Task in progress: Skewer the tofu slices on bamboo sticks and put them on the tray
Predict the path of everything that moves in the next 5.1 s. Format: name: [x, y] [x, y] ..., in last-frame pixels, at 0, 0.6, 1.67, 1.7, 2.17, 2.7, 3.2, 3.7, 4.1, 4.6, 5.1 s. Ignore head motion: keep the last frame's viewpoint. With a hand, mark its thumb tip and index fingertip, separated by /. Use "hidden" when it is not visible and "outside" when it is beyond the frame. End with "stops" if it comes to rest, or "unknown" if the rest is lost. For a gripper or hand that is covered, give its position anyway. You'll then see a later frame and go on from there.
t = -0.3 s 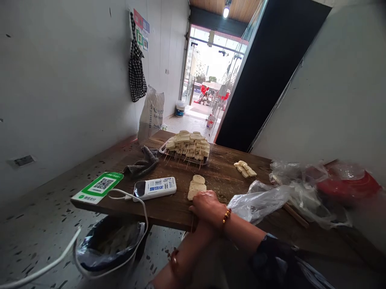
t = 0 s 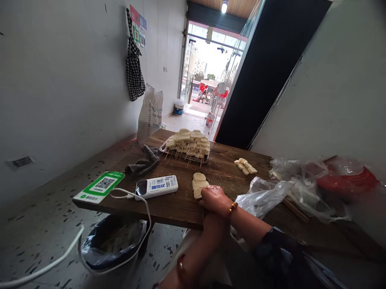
clear plastic bag: [262, 201] [260, 202] [242, 173] [243, 173] [237, 175] [243, 184] [244, 181] [246, 182] [250, 187] [245, 183] [245, 181]
single tofu skewer: [200, 185] [211, 176] [240, 193] [239, 193] [242, 191] [228, 188] [231, 190] [237, 188] [234, 192] [223, 182] [225, 185]
left hand: [230, 218]/[230, 213] [228, 214]/[230, 217] [214, 179]/[209, 168] [216, 181]/[213, 171] [221, 198]/[221, 201] [218, 179]/[217, 171] [211, 162]/[212, 164] [219, 169]/[215, 161] [212, 166]/[214, 164] [209, 163]/[212, 162] [214, 163]/[215, 165]
right hand: [202, 203]/[204, 200] [221, 184]/[221, 191] [252, 206]/[252, 212] [251, 206]/[251, 212] [256, 207]/[256, 214] [239, 201]/[239, 207] [242, 203]/[242, 209] [248, 202]/[247, 208] [249, 206]/[248, 212] [234, 193]/[235, 200] [234, 194]/[235, 202]

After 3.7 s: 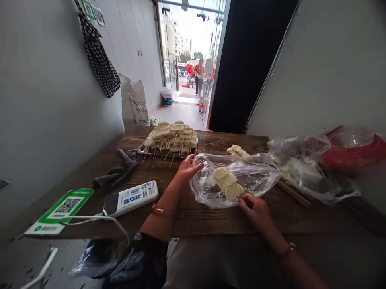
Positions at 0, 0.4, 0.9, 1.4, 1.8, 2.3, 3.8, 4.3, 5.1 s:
clear plastic bag: [236, 177] [241, 182] [235, 179] [234, 176] [222, 167] [222, 165] [222, 173] stops
single tofu skewer: [228, 183] [224, 190] [211, 179] [214, 182] [200, 176] stops
pair of tofu skewers: [238, 152] [238, 152] [238, 152] [238, 152] [238, 152] [238, 152] [238, 152] [238, 153] [246, 145]
left hand: [204, 166]/[200, 157] [196, 164]/[199, 160] [192, 161]/[196, 159] [197, 161]/[200, 163] [195, 157]/[198, 159] [205, 172]/[203, 158] [202, 170]/[201, 162] [202, 170]/[200, 162] [203, 166]/[201, 160]
right hand: [240, 200]/[240, 204] [240, 205]/[241, 211] [223, 192]/[226, 199] [223, 194]/[226, 202] [208, 193]/[206, 192] [244, 161]/[248, 148] [252, 167]/[252, 169] [251, 167]/[250, 168] [253, 160]/[251, 163]

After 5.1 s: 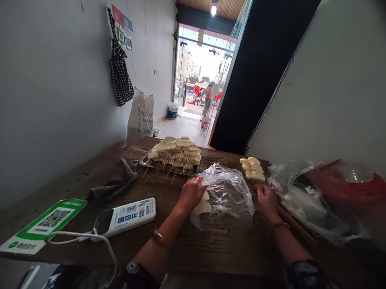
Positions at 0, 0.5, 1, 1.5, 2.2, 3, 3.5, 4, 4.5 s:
clear plastic bag: [224, 194] [218, 194] [222, 187] [221, 189] [221, 189] [222, 187] [221, 186] [219, 186] [223, 183]
pair of tofu skewers: [252, 169] [234, 185] [225, 195] [215, 205] [214, 193] [227, 192] [225, 187] [232, 187] [232, 187]
left hand: [206, 185]/[205, 178] [196, 172]/[201, 173] [192, 169]/[199, 170] [191, 168]/[200, 168] [195, 170]/[203, 170] [193, 168]/[200, 165] [195, 168]/[202, 165] [191, 166]/[198, 164] [189, 166]/[196, 166]
right hand: [257, 185]/[255, 188] [256, 209]/[253, 212] unknown

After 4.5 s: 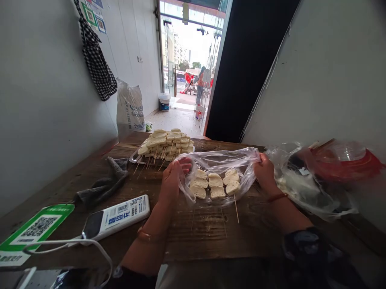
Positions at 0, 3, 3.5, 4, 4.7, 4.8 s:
clear plastic bag: [217, 174] hidden hidden [228, 176] [220, 176] [219, 176]
bunch of tofu skewers: hidden [158, 141] [159, 140] [179, 157] [225, 195] [224, 190]
right hand: [253, 161]/[252, 157] [156, 157]/[160, 156] [158, 154]/[162, 152] unknown

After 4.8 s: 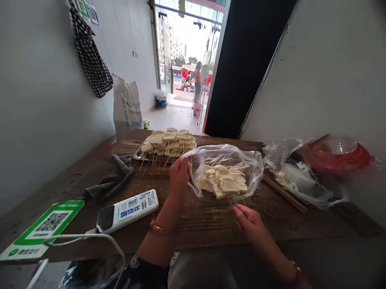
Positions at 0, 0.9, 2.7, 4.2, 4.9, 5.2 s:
bunch of tofu skewers: [228, 182] [217, 178] hidden hidden hidden hidden
bunch of tofu skewers: hidden hidden [165, 138] [177, 121] [229, 179] [214, 172]
left hand: [187, 157]/[193, 159] [193, 162]/[199, 160] unknown
right hand: [232, 206]/[228, 216] [200, 195]/[200, 203] [167, 147]/[169, 155] [182, 138]/[182, 143] [239, 205]/[241, 216] [220, 194]/[221, 202]

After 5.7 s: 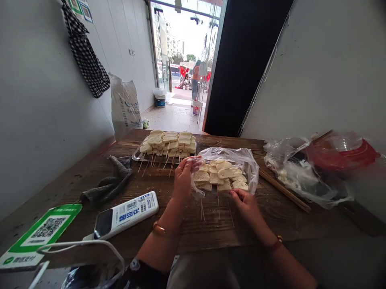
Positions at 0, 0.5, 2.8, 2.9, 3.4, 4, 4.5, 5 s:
clear plastic bag: [226, 169] [222, 171] hidden [229, 169] [219, 174] [227, 167] [227, 173] [227, 172]
bunch of tofu skewers: hidden hidden [182, 140] [181, 139] [214, 130] [237, 170] [236, 173] [240, 175]
right hand: [231, 191]/[228, 195] [232, 192]/[230, 195] [181, 151]/[183, 149] [182, 148]/[184, 148] [226, 156]/[224, 159] [253, 196]/[248, 200] [250, 197]/[250, 204] [254, 203]/[249, 207]

